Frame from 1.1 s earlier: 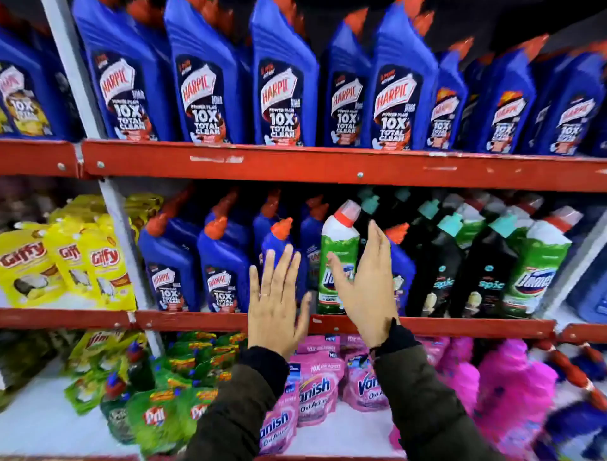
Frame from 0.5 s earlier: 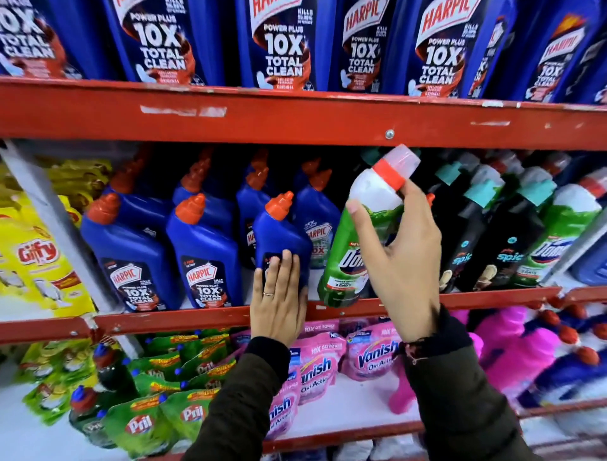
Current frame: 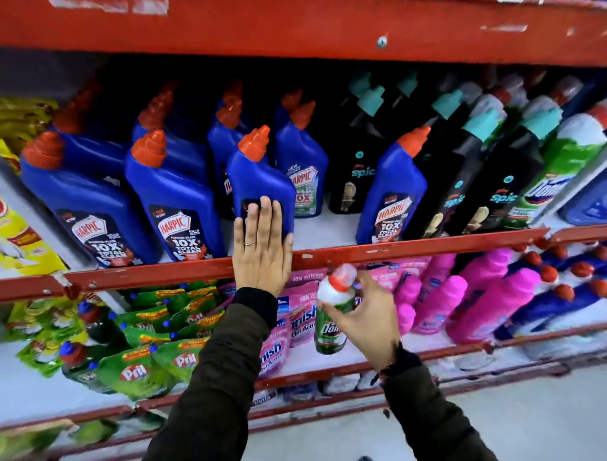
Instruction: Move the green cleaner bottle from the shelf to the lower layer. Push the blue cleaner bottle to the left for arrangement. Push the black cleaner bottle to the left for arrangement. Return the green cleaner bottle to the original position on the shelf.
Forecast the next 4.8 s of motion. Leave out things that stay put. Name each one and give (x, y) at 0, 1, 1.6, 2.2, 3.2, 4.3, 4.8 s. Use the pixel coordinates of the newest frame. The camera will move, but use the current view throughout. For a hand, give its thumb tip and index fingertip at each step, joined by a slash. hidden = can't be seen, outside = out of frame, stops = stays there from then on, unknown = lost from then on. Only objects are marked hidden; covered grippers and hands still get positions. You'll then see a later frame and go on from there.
green Domex cleaner bottle: (333, 312) (332, 328) stops
blue Harpic cleaner bottle: (393, 195) (393, 195) (322, 196) (328, 199) stops
black Spic cleaner bottle: (502, 182) (502, 182) (502, 182) (502, 182) (524, 168) (387, 189) (387, 189)
right hand: (319, 305)/(339, 283) (374, 188)/(422, 161) (311, 181)/(343, 162) (452, 128)/(502, 107) (516, 122)/(570, 113) (370, 227)/(392, 221) (325, 314)/(346, 304)

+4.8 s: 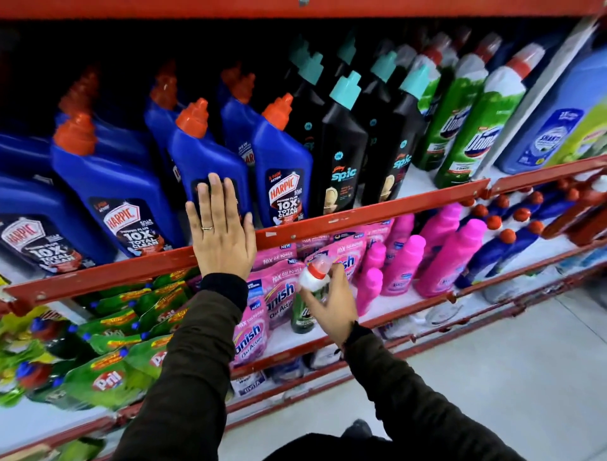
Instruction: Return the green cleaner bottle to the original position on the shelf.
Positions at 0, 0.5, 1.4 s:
green Domex cleaner bottle: (308, 298) (447, 161) (443, 127)
right hand: (298, 286)/(317, 274) (443, 124)/(482, 111) (441, 99)/(475, 91)

